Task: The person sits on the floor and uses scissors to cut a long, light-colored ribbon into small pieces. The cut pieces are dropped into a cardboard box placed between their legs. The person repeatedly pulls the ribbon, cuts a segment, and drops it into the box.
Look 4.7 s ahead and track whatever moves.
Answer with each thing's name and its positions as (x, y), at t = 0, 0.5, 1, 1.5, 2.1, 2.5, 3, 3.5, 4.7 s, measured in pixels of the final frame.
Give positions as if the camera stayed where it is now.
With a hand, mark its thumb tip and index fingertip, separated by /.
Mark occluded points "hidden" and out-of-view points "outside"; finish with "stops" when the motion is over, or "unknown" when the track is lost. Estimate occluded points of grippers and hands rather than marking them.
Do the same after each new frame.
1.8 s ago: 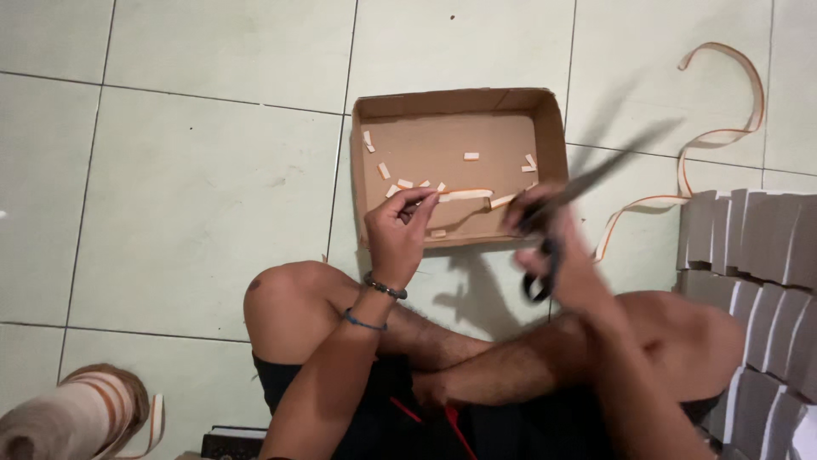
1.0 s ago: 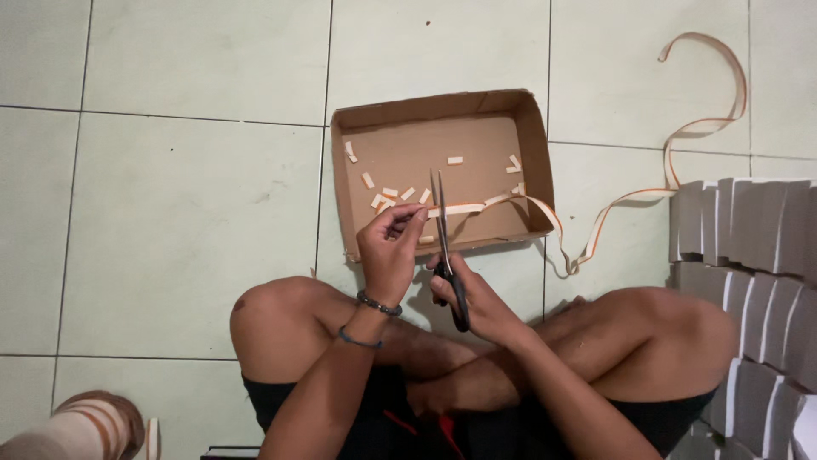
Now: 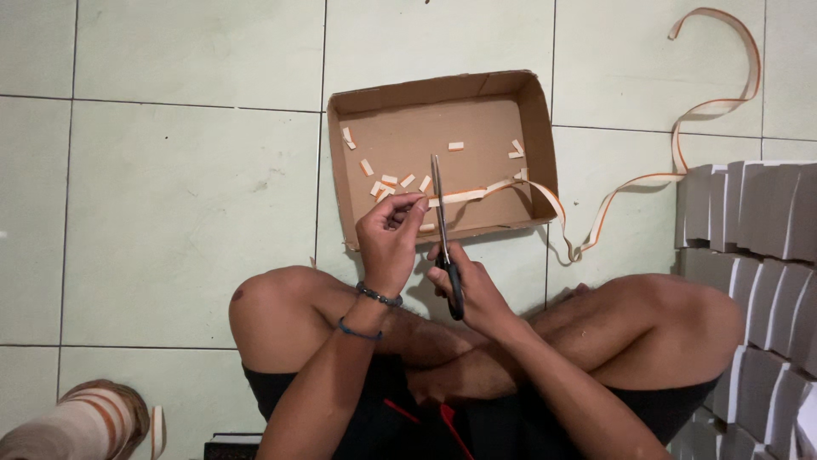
black-handled scissors: (443, 236) (443, 237) (468, 251) (463, 271) (453, 276) stops
long cream ribbon with orange edge: (610, 194) (611, 195) (604, 202) (604, 200) (584, 202) (599, 199) (607, 196) stops
left hand: (424, 203)/(424, 197) (426, 201)/(425, 196) (401, 198)/(402, 181) (386, 198)/(380, 167) (386, 190)/(386, 174) (403, 198)/(397, 168) (435, 213)/(426, 177) (435, 212)/(431, 191) (436, 205)/(436, 202)
right hand: (429, 269)/(429, 260) (428, 269)/(430, 262) (457, 285)/(477, 255) (485, 301)/(480, 267) (448, 236)/(452, 231) (438, 195)/(431, 182) (455, 210)/(443, 207) (445, 216)/(436, 206) (447, 203)/(443, 197)

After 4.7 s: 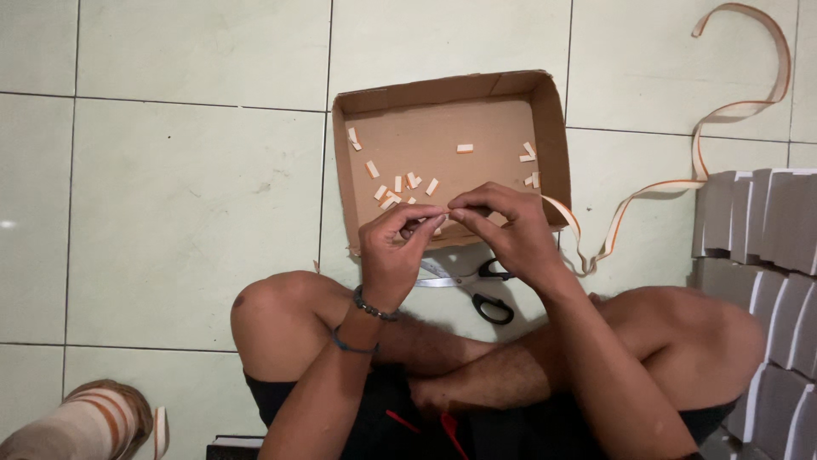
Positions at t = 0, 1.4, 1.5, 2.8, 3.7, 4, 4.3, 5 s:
black-handled scissors: (460, 281) (460, 281) (460, 281) (475, 298) (455, 244) (451, 240) stops
long cream ribbon with orange edge: (624, 203) (619, 210) (622, 213) (620, 221) (626, 204) stops
left hand: (443, 215)/(444, 211) (435, 212)/(437, 209) (429, 206)/(429, 203) (405, 200)/(407, 193) (426, 203)/(426, 195) stops
right hand: (455, 211)/(450, 206) (456, 216)/(459, 193) (471, 268)/(470, 256) (499, 323)/(477, 284) (435, 265)/(435, 251) (433, 265)/(435, 249) (434, 264)/(434, 251) (433, 268)/(436, 257)

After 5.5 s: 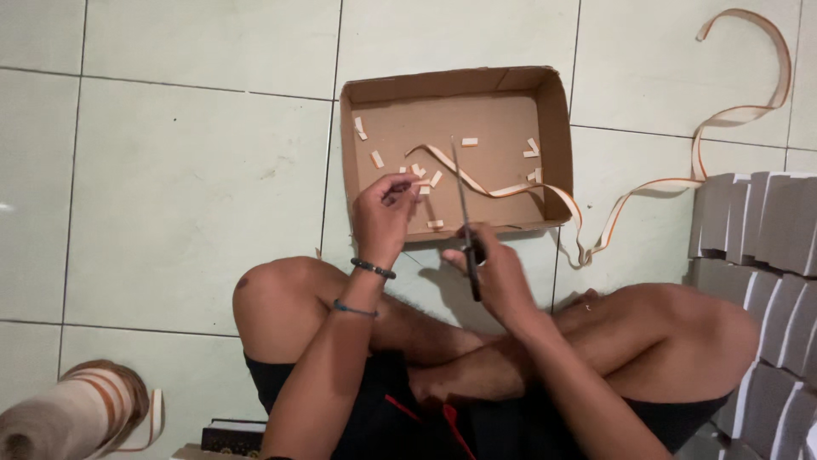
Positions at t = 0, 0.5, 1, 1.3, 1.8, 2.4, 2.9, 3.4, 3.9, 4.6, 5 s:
black-handled scissors: (467, 230) (484, 267) (473, 267) stops
long cream ribbon with orange edge: (622, 201) (618, 204) (606, 201) (598, 203) (608, 194) (629, 193) stops
left hand: (415, 190)/(417, 177) (406, 189)/(401, 156) (397, 175)/(389, 155) (392, 172)/(392, 161) (397, 168)/(395, 158) (454, 197)/(454, 186) (453, 198)/(446, 180) (448, 197)/(450, 187) (446, 196)/(450, 182) (452, 196)/(452, 186) (451, 196)/(454, 188)
right hand: (442, 254)/(457, 235) (494, 305)/(498, 264) (485, 303)/(496, 248) (506, 277)/(517, 251) (433, 156)/(438, 149) (478, 204)/(459, 185) (462, 195)/(459, 188) stops

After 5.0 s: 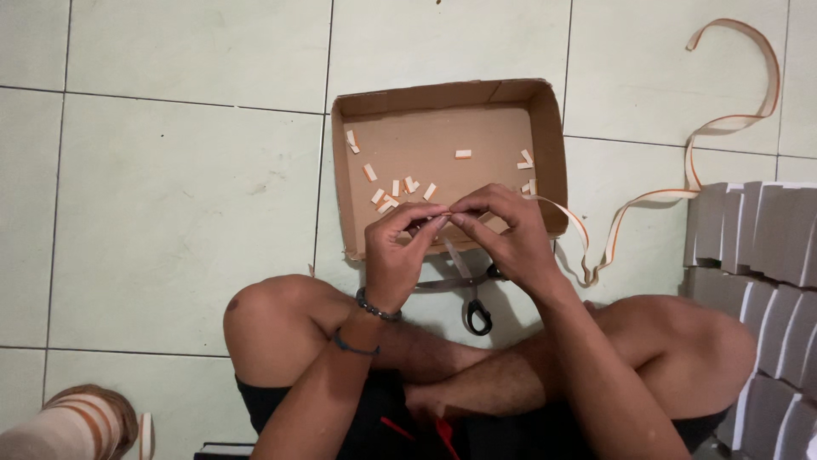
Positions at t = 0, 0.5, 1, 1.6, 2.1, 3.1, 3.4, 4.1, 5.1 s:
black-handled scissors: (468, 282) (468, 282) (468, 282) (468, 282) (468, 282) (464, 284) (461, 286) (461, 287) (441, 248)
long cream ribbon with orange edge: (620, 210) (623, 210) (623, 208) (622, 214) (628, 226) (623, 219) (622, 221) (618, 212) (615, 207)
left hand: (444, 215)/(447, 208) (441, 214)/(442, 212) (443, 215)/(442, 208) (442, 210)/(444, 209) (428, 203)/(428, 200) (417, 195)/(419, 192) (413, 194)/(415, 189) (404, 192)/(406, 188) (423, 203)/(426, 199)
right hand: (452, 218)/(452, 209) (453, 218)/(451, 209) (458, 214)/(453, 212) (455, 212)/(453, 212) (483, 295)/(496, 260) (495, 313)/(490, 276) (488, 301)/(484, 279) (444, 316)/(447, 300) (429, 264)/(424, 256)

